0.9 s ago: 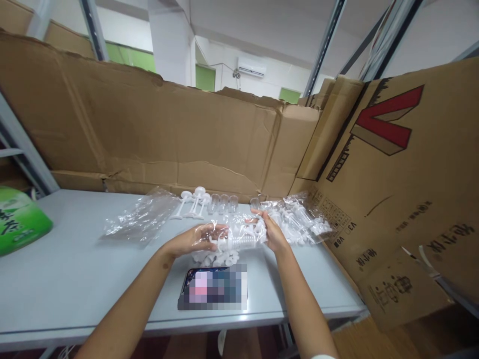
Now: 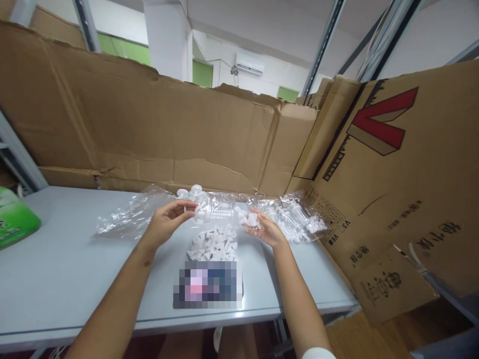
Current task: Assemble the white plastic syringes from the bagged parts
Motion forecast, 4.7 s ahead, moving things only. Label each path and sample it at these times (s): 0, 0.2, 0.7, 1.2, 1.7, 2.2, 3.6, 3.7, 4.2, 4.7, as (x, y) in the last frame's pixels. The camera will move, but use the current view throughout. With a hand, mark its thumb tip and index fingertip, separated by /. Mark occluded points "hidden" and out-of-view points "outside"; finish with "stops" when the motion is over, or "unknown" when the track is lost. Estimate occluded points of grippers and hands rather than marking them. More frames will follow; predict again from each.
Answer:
clear plastic bag: (222, 211) (224, 207) (242, 193) (242, 195) (237, 200) (240, 209) (247, 202) (249, 203) (252, 199) (246, 198)
clear syringe barrel: (221, 211) (215, 208) (174, 216) (186, 232) (193, 230) stops
white syringe plunger: (196, 210) (189, 207) (149, 225) (163, 243) hidden hidden (156, 248) stops
bunch of small white nozzles: (252, 219) (254, 220) (263, 213) (262, 215) (258, 215) (257, 218) (258, 213) (260, 212) stops
left hand: (195, 213)/(195, 206) (188, 208)/(187, 201) (151, 224)/(148, 217) (165, 239)/(163, 231) (195, 217)/(196, 209) (210, 211)/(218, 210) (213, 237)/(216, 234) (213, 237)/(216, 235) (216, 220)/(219, 214) (217, 219)/(221, 220)
right hand: (258, 215)/(252, 210) (261, 214)/(254, 209) (270, 209)/(268, 206) (268, 210)/(267, 207) (266, 211)/(264, 207) (266, 213)/(260, 206) (259, 212)/(261, 203) (261, 211)/(264, 203) (267, 210)/(269, 201) (265, 210)/(262, 199)

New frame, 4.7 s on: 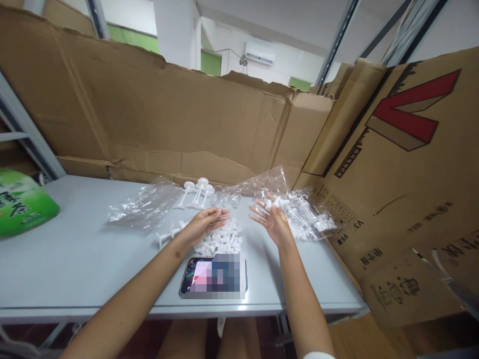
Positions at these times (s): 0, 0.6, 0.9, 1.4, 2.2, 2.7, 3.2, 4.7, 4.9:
clear plastic bag: (253, 192) (252, 191) (253, 189) (255, 191) (242, 210) (220, 262) (217, 268) (238, 210) (238, 200)
bunch of small white nozzles: (266, 204) (256, 208) (253, 208) (227, 220) hidden hidden hidden hidden hidden
left hand: (222, 213)/(226, 214) (220, 211)/(222, 214) (221, 212)/(221, 215) (221, 211)/(223, 212) (198, 194)/(214, 196) (218, 210)/(216, 214) (217, 206)/(215, 213) (222, 217)/(219, 218) (220, 214)/(217, 215)
right hand: (272, 206)/(269, 195) (266, 209)/(267, 193) (267, 207)/(268, 192) (265, 207)/(262, 195) (270, 209)/(261, 201) (248, 220)/(241, 217) (250, 213)/(251, 218) (260, 209)/(258, 207) (250, 216)/(250, 216)

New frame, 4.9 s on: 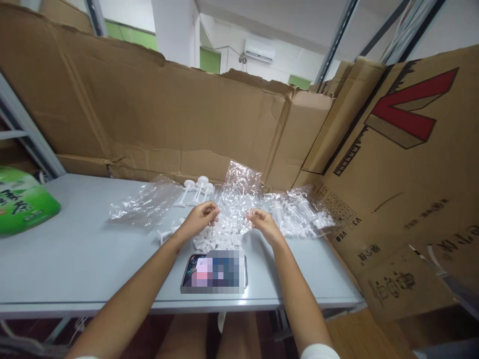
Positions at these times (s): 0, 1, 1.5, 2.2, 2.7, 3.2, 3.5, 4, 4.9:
clear plastic bag: (238, 197) (230, 205) (231, 203) (229, 204) (230, 203) (230, 204) (230, 206) (231, 205) (227, 203)
left hand: (220, 211)/(217, 213) (218, 209)/(215, 202) (222, 216)/(222, 211) (221, 211)/(211, 205) (219, 208)/(211, 199) (215, 211)/(208, 198) (223, 215)/(213, 196) (228, 219)/(216, 194) (211, 208)/(216, 192)
right hand: (250, 214)/(249, 214) (250, 218)/(251, 206) (246, 216)/(246, 212) (243, 216)/(251, 216) (243, 214)/(250, 208) (244, 216)/(247, 216) (241, 219)/(244, 218) (235, 220)/(241, 220) (242, 215)/(241, 203)

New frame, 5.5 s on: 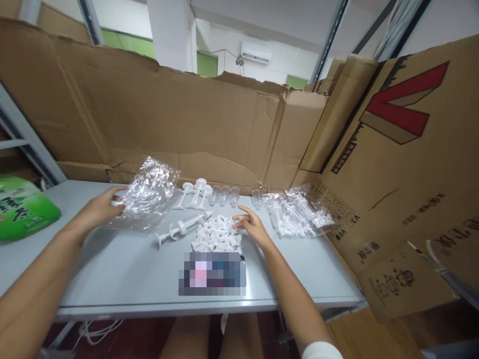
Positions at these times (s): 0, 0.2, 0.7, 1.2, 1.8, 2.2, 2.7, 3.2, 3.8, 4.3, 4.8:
clear plastic bag: (162, 203) (149, 203) (146, 204) (147, 207) (148, 206) (142, 208) stops
clear syringe barrel: (192, 222) (192, 222) (192, 222) (192, 222) (192, 222) (190, 225) (205, 211) (233, 212) (244, 208) stops
white syringe plunger: (167, 236) (167, 236) (167, 236) (167, 236) (167, 236) (165, 237) (199, 218) (245, 193) (265, 200) (260, 206) (261, 205)
small white syringe tip: (209, 214) (209, 214) (209, 214) (209, 214) (209, 214) hidden hidden hidden (226, 218) stops

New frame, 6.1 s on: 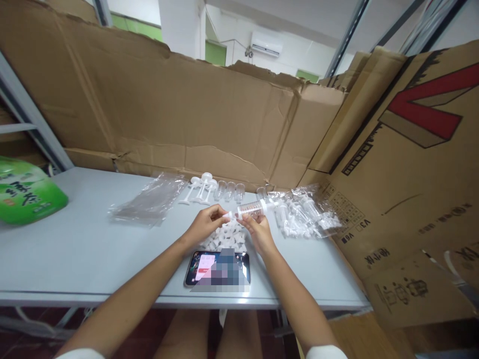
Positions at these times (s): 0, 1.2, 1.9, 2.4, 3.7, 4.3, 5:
clear syringe barrel: (250, 209) (255, 208) (228, 224) (230, 223) (247, 217) (249, 217) (243, 206)
white syringe plunger: (273, 203) (275, 201) (221, 200) (215, 202) (196, 189) (197, 190) (193, 186)
small white syringe tip: (228, 215) (206, 215) hidden hidden hidden hidden hidden
left hand: (230, 219)/(227, 218) (207, 217)/(210, 214) (225, 214)/(235, 209) (208, 200)/(216, 194) (191, 193)/(196, 192) (197, 196)/(202, 193) (238, 209)/(238, 201)
right hand: (245, 215)/(246, 209) (248, 215)/(252, 206) (230, 235)/(223, 223) (230, 234)/(228, 216) (239, 224)/(240, 209) (240, 221)/(244, 208) (239, 222)/(248, 199)

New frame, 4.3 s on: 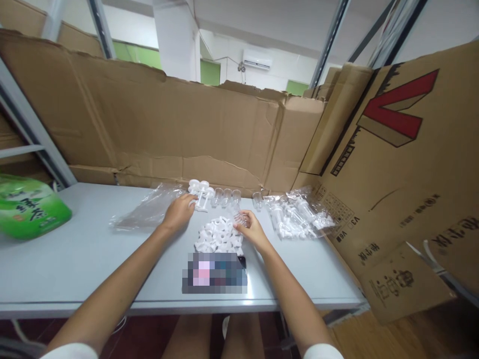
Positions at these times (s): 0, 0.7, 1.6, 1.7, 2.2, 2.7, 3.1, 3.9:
clear syringe barrel: (242, 219) (236, 210) (254, 197) (255, 198) (251, 200) stops
left hand: (194, 204)/(199, 200) (233, 213)/(234, 206) (219, 222)/(220, 219) (219, 222)/(221, 219) (220, 222)/(223, 221) (219, 221)/(221, 220) (218, 220)/(221, 219) (218, 216)/(221, 216)
right hand: (235, 225)/(239, 213) (234, 226)/(243, 204) (253, 199)/(255, 195) (257, 201)/(259, 195) (253, 206)/(256, 195) (279, 211)/(288, 213) (276, 214)/(289, 217) (287, 203)/(286, 203)

